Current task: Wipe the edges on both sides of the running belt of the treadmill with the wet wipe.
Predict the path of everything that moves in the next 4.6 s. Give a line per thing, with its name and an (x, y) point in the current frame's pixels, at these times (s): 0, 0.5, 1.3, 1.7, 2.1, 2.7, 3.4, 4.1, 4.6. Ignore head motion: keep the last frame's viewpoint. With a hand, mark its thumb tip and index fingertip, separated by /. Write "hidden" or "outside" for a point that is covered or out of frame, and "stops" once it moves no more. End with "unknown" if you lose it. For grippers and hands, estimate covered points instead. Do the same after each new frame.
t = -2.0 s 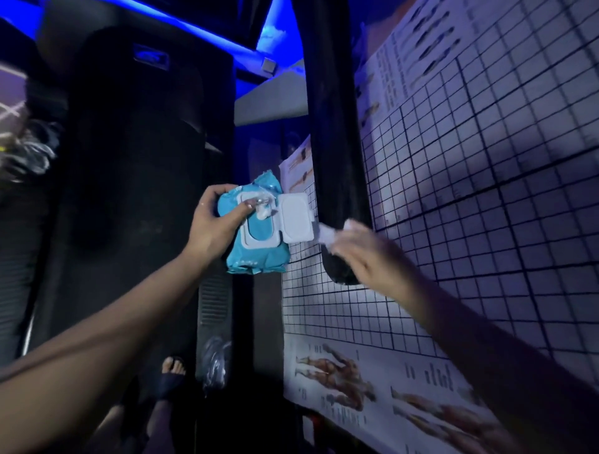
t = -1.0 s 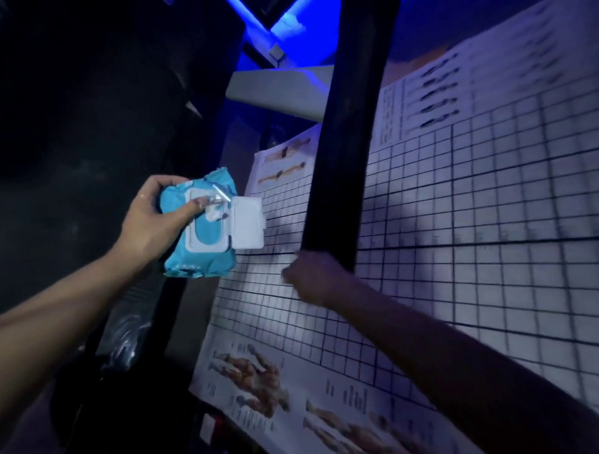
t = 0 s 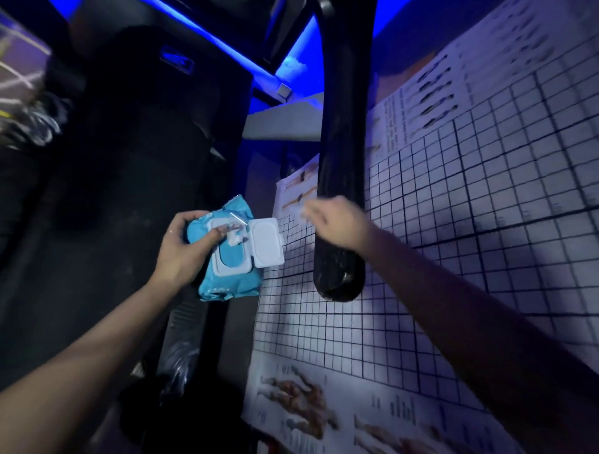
teal wet wipe pack with white flip lid: (229, 253) (190, 263) (244, 253) (237, 311) (243, 315) (245, 315) (270, 300) (275, 312) (280, 315)
small crumpled white wet wipe: (303, 212) (310, 234) (310, 243) (317, 306) (348, 257) (337, 299) (378, 244) (376, 242) (359, 243)
left hand: (223, 231)/(209, 219) (182, 239)/(169, 230) (236, 239)/(218, 236) (223, 301)/(203, 297) (230, 307)/(206, 302) (234, 306)/(209, 304) (257, 290)/(235, 289) (263, 306)/(241, 301) (273, 305)/(250, 301)
right hand: (309, 214)/(308, 228) (323, 233)/(324, 241) (307, 241)/(312, 239) (335, 323)/(332, 317) (354, 276)/(340, 266) (353, 309)/(345, 297) (396, 236)/(382, 229) (407, 229)/(392, 225) (375, 222)/(373, 220)

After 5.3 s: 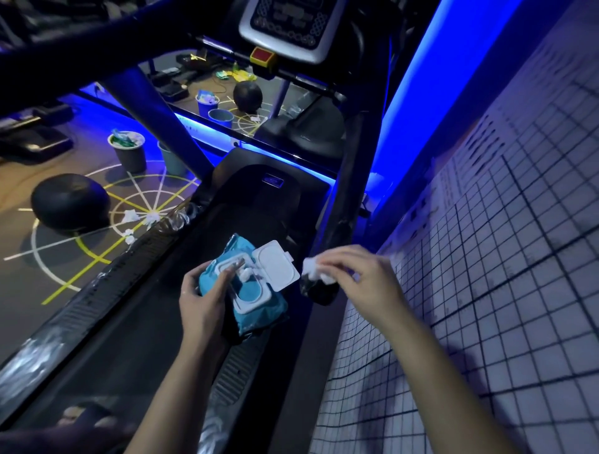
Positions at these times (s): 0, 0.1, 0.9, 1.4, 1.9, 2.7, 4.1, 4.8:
teal wet wipe pack with white flip lid: (245, 286) (244, 284) (231, 288) (241, 285) (235, 292) (243, 292) (241, 294) (255, 320)
small crumpled white wet wipe: (316, 270) (316, 268) (333, 216) (354, 244) (339, 256) (356, 237) (290, 292) (284, 292)
left hand: (233, 263)/(217, 261) (232, 261)/(215, 259) (214, 269)/(198, 268) (225, 264)/(206, 269) (220, 273)/(202, 274) (231, 273)/(210, 273) (232, 276)/(222, 276) (241, 305)/(239, 305)
right hand: (324, 267)/(319, 262) (326, 259)/(319, 254) (342, 223)/(332, 215) (367, 245)/(365, 235) (351, 257)/(348, 250) (361, 233)/(355, 232) (311, 322)/(290, 302) (296, 306)/(289, 297)

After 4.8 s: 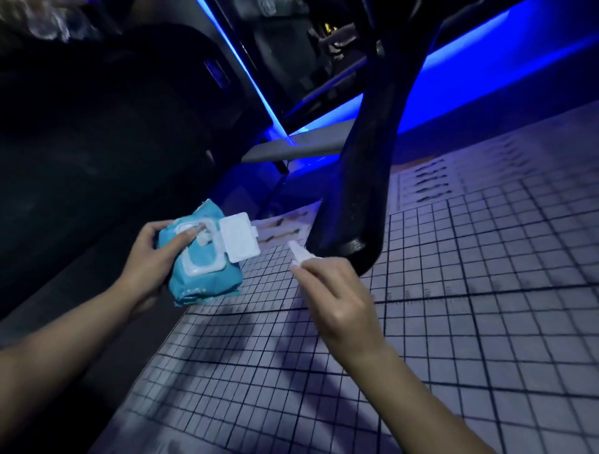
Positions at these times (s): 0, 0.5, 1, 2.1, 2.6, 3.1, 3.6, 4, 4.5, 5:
teal wet wipe pack with white flip lid: (203, 256) (236, 219) (219, 230) (202, 212) (184, 197) (166, 195) (138, 208) (15, 188) (8, 203) (121, 217)
small crumpled white wet wipe: (300, 253) (347, 190) (348, 197) (325, 221) (334, 200) (283, 249) (254, 247) (191, 261) (48, 289) (48, 289)
left hand: (195, 230)/(181, 225) (233, 186)/(214, 185) (218, 200)/(203, 197) (203, 181)/(189, 176) (188, 167)/(174, 163) (173, 166)/(162, 159) (139, 182)/(126, 173) (3, 153)/outside outside (126, 186)/(111, 175)
right hand: (312, 276)/(307, 262) (363, 180)/(352, 173) (354, 194)/(349, 195) (332, 201)/(319, 203) (336, 183)/(328, 184) (283, 215)/(268, 218) (230, 214)/(240, 217) (172, 241)/(174, 248) (119, 233)/(117, 232) (141, 207)/(150, 206)

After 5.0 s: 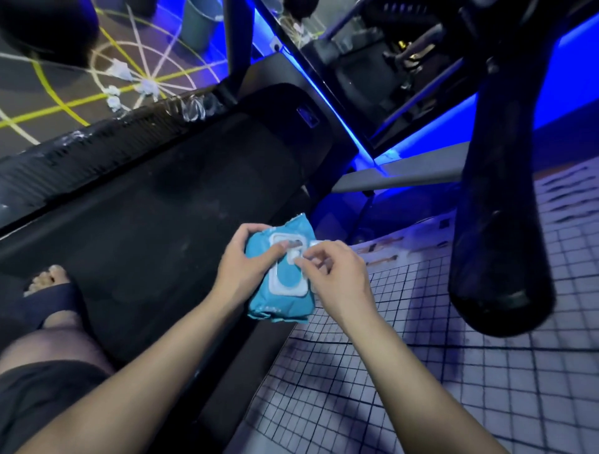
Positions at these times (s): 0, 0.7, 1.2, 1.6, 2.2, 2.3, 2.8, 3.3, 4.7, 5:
teal wet wipe pack with white flip lid: (285, 271) (274, 252) (265, 245) (266, 244) (262, 248) (264, 245) (267, 238) (258, 221) (398, 199) (395, 183)
larger white wet wipe sheet: (295, 255) (287, 237) (273, 212) (266, 206) (275, 216) (272, 217) (276, 217) (293, 195) (502, 212) (472, 197)
left hand: (290, 246)/(273, 235) (271, 226)/(255, 219) (261, 218)/(248, 203) (261, 218)/(257, 195) (266, 216)/(273, 221) (266, 210)/(273, 221) (265, 211)/(269, 215) (248, 194)/(252, 205) (387, 163)/(381, 181) (384, 151)/(379, 166)
right hand: (298, 261)/(304, 259) (297, 240)/(296, 244) (294, 226)/(297, 219) (278, 226)/(278, 229) (270, 220)/(271, 225) (275, 215)/(273, 219) (281, 215)/(278, 215) (324, 192)/(304, 195) (491, 229)/(497, 247) (492, 195)/(497, 213)

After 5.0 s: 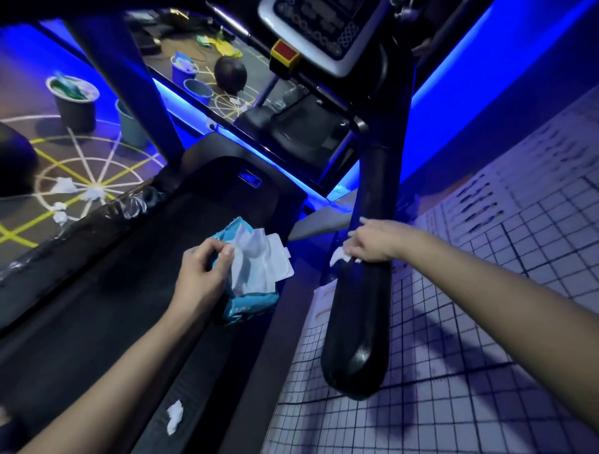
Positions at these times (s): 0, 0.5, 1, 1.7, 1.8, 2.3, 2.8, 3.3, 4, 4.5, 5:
teal wet wipe pack with white flip lid: (248, 273) (258, 258) (260, 284) (222, 340) (226, 339) (255, 334) (236, 330) (206, 321) (221, 326) (226, 357) (228, 385)
larger white wet wipe sheet: (341, 256) (352, 220) (322, 358) (287, 432) (337, 364) (327, 359) (367, 296) (289, 387) (336, 361) (377, 337) (376, 329)
left hand: (230, 249)/(228, 264) (244, 232)/(242, 247) (236, 256)/(235, 271) (192, 313)/(196, 332) (195, 311)/(198, 331) (226, 308)/(229, 322) (214, 311)/(217, 314) (188, 304)/(187, 297) (217, 307)/(189, 268) (219, 336)/(182, 293) (213, 369)/(161, 330)
right hand: (351, 252)/(368, 263) (351, 217)/(359, 223) (331, 350)/(329, 365) (304, 394)/(301, 395) (371, 333)/(353, 325) (320, 401)/(315, 406) (338, 318)/(340, 329) (287, 352)/(284, 343) (287, 409)/(294, 406) (407, 332)/(401, 316) (311, 406)/(310, 398)

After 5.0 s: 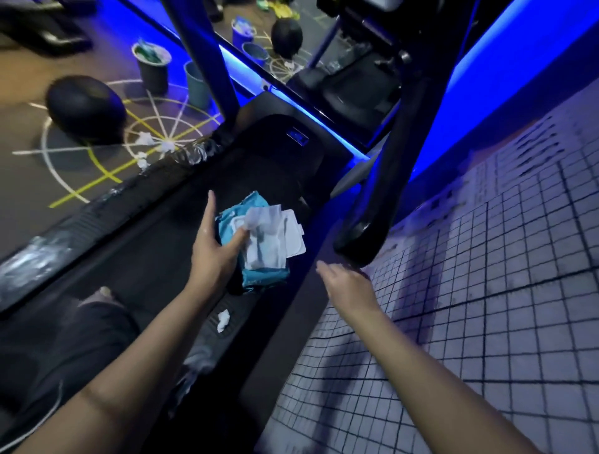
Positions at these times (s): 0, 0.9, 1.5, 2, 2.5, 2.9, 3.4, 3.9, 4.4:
teal wet wipe pack with white flip lid: (257, 243) (269, 251) (250, 239) (142, 290) (134, 326) (152, 324) (166, 314) stops
small crumpled white wet wipe: (223, 320) (223, 320) (223, 320) (223, 320) (223, 320) (223, 320) (223, 320) (222, 316) (217, 355)
larger white wet wipe sheet: (375, 194) (380, 196) (327, 227) (218, 347) (234, 313) (230, 314) (224, 329) (217, 352) (211, 377)
left hand: (247, 226)/(211, 194) (254, 234)/(215, 200) (240, 222)/(206, 186) (137, 275)/(118, 251) (132, 322)/(128, 318) (147, 319)/(147, 318) (163, 305)/(157, 301) (162, 305)/(158, 300) (165, 301)/(157, 299)
right hand: (323, 277)/(323, 276) (342, 218)/(349, 230) (305, 258)/(297, 255) (218, 337)/(221, 331) (235, 313)/(236, 308) (230, 322)/(234, 315) (229, 325)/(229, 324) (222, 317)/(226, 316) (218, 354)/(220, 351)

